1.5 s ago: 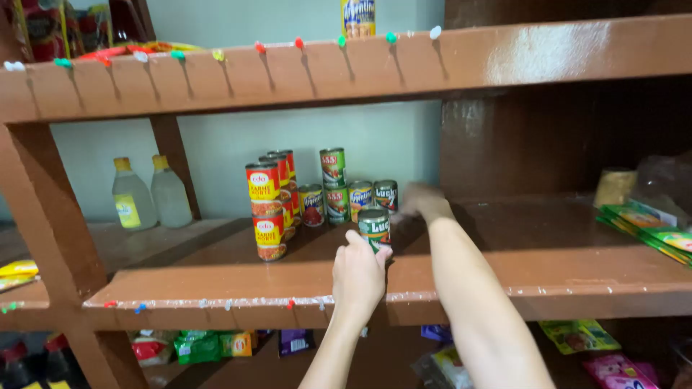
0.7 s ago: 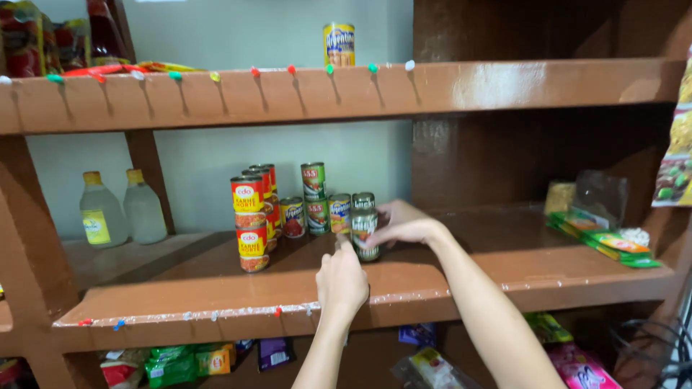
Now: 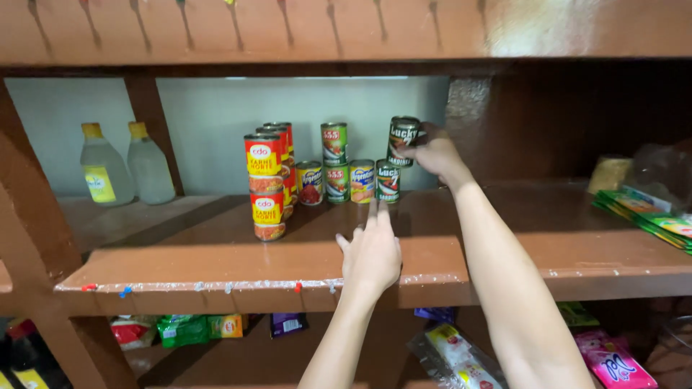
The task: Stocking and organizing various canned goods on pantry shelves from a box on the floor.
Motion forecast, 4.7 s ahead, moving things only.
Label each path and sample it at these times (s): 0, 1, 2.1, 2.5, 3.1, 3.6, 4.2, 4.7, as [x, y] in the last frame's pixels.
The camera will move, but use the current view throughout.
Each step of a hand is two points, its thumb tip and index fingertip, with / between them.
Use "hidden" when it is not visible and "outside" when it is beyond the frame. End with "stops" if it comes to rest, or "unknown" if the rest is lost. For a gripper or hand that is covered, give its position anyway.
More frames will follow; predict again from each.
left hand: [393, 242]/[376, 200] [390, 244]/[367, 194] outside outside outside outside outside outside
right hand: [398, 151]/[407, 132] [391, 184]/[390, 169] outside outside outside outside outside outside

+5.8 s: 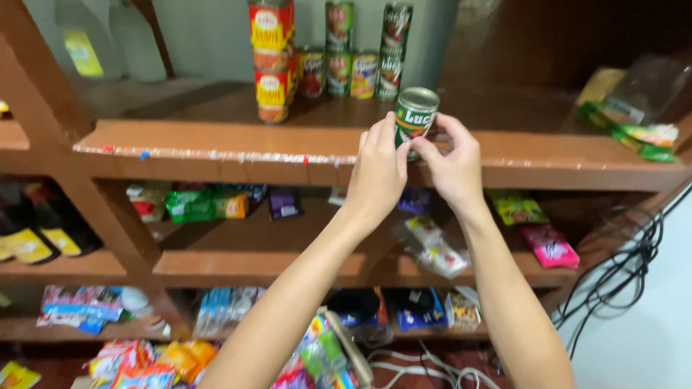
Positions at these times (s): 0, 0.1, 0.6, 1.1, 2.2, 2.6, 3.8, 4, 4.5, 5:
green Lucky 7 sardines can: [414, 121] [418, 112] [394, 89] [387, 80] [389, 78] [378, 69] stops
left hand: [406, 145]/[391, 110] [407, 136]/[393, 104] [391, 124]/[379, 102] [383, 120]/[373, 90] [390, 123]/[382, 97] [394, 104]/[402, 95] outside outside outside outside
right hand: [413, 139]/[421, 115] [416, 130]/[422, 107] [394, 102]/[402, 89] [390, 91]/[400, 80] [390, 87]/[403, 60] [394, 77]/[409, 56] outside outside outside outside

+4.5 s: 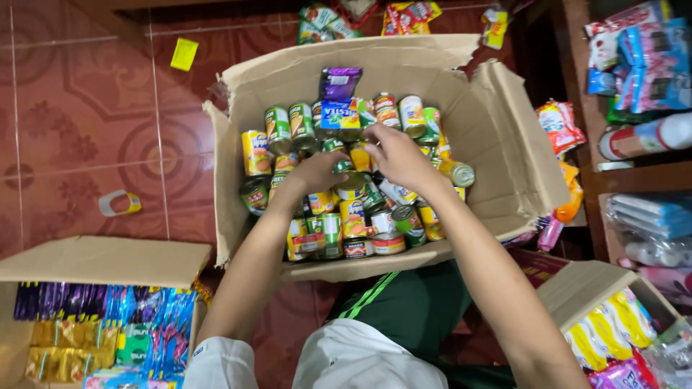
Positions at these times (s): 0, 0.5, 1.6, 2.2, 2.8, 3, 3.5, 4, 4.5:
green Lucky 7 sardines can: hidden [395, 188] [396, 203] [428, 154] outside outside hidden hidden hidden
left hand: [347, 180]/[349, 161] [343, 201]/[354, 169] [347, 199]/[350, 182] [414, 158]/[412, 164] outside outside unknown
right hand: [367, 147]/[367, 132] [385, 167]/[380, 161] [379, 200]/[396, 190] [439, 179]/[437, 176] outside outside unknown

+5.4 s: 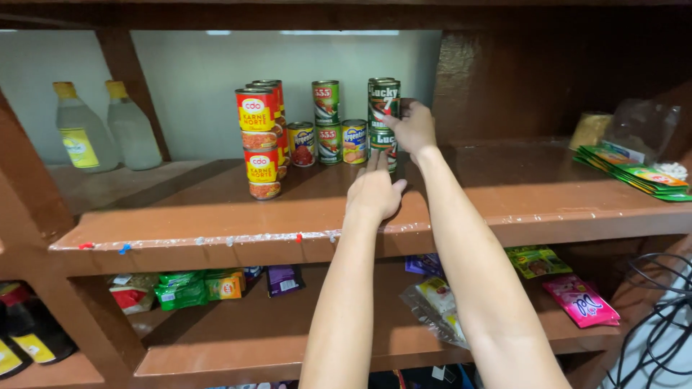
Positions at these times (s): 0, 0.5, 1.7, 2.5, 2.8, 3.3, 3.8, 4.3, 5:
left hand: [404, 183]/[380, 150] [404, 184]/[380, 153] [382, 194]/[382, 162] outside unknown
right hand: [385, 119]/[393, 104] [383, 137]/[390, 121] [387, 192]/[392, 170] outside outside outside outside outside outside

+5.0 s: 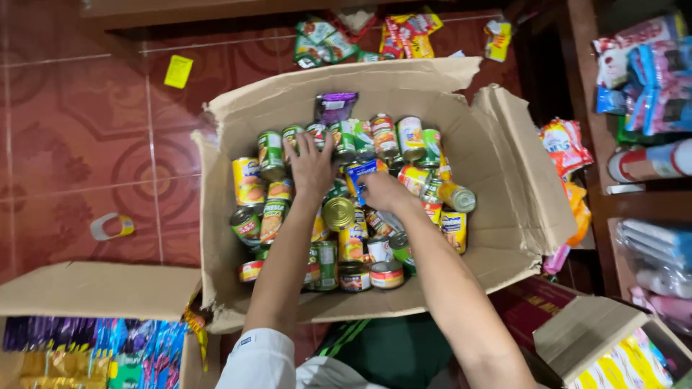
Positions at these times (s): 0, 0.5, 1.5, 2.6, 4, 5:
green Lucky 7 sardines can: [317, 137] [322, 135] [320, 134] [401, 146] hidden hidden
blue Nestea sachet: [364, 176] [371, 177] [373, 177] [334, 195] stops
left hand: [338, 164]/[325, 133] [334, 161]/[330, 124] [326, 153]/[320, 130] [389, 183]/[402, 136] unknown
right hand: [364, 197]/[358, 185] [366, 187]/[358, 177] [368, 190]/[362, 180] [408, 139]/[393, 139] unknown

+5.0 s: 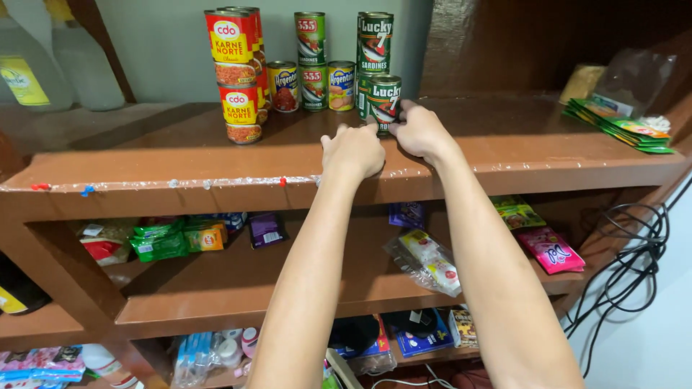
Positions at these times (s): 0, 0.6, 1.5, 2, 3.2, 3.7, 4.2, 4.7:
left hand: [370, 147]/[369, 126] [366, 142]/[362, 120] [372, 134]/[359, 101] [388, 141]/[362, 119] [231, 278]/[231, 248] outside outside outside
right hand: [388, 126]/[395, 107] [395, 124]/[396, 109] [398, 121]/[395, 100] [397, 131]/[395, 117] [328, 192]/[323, 180] outside outside outside

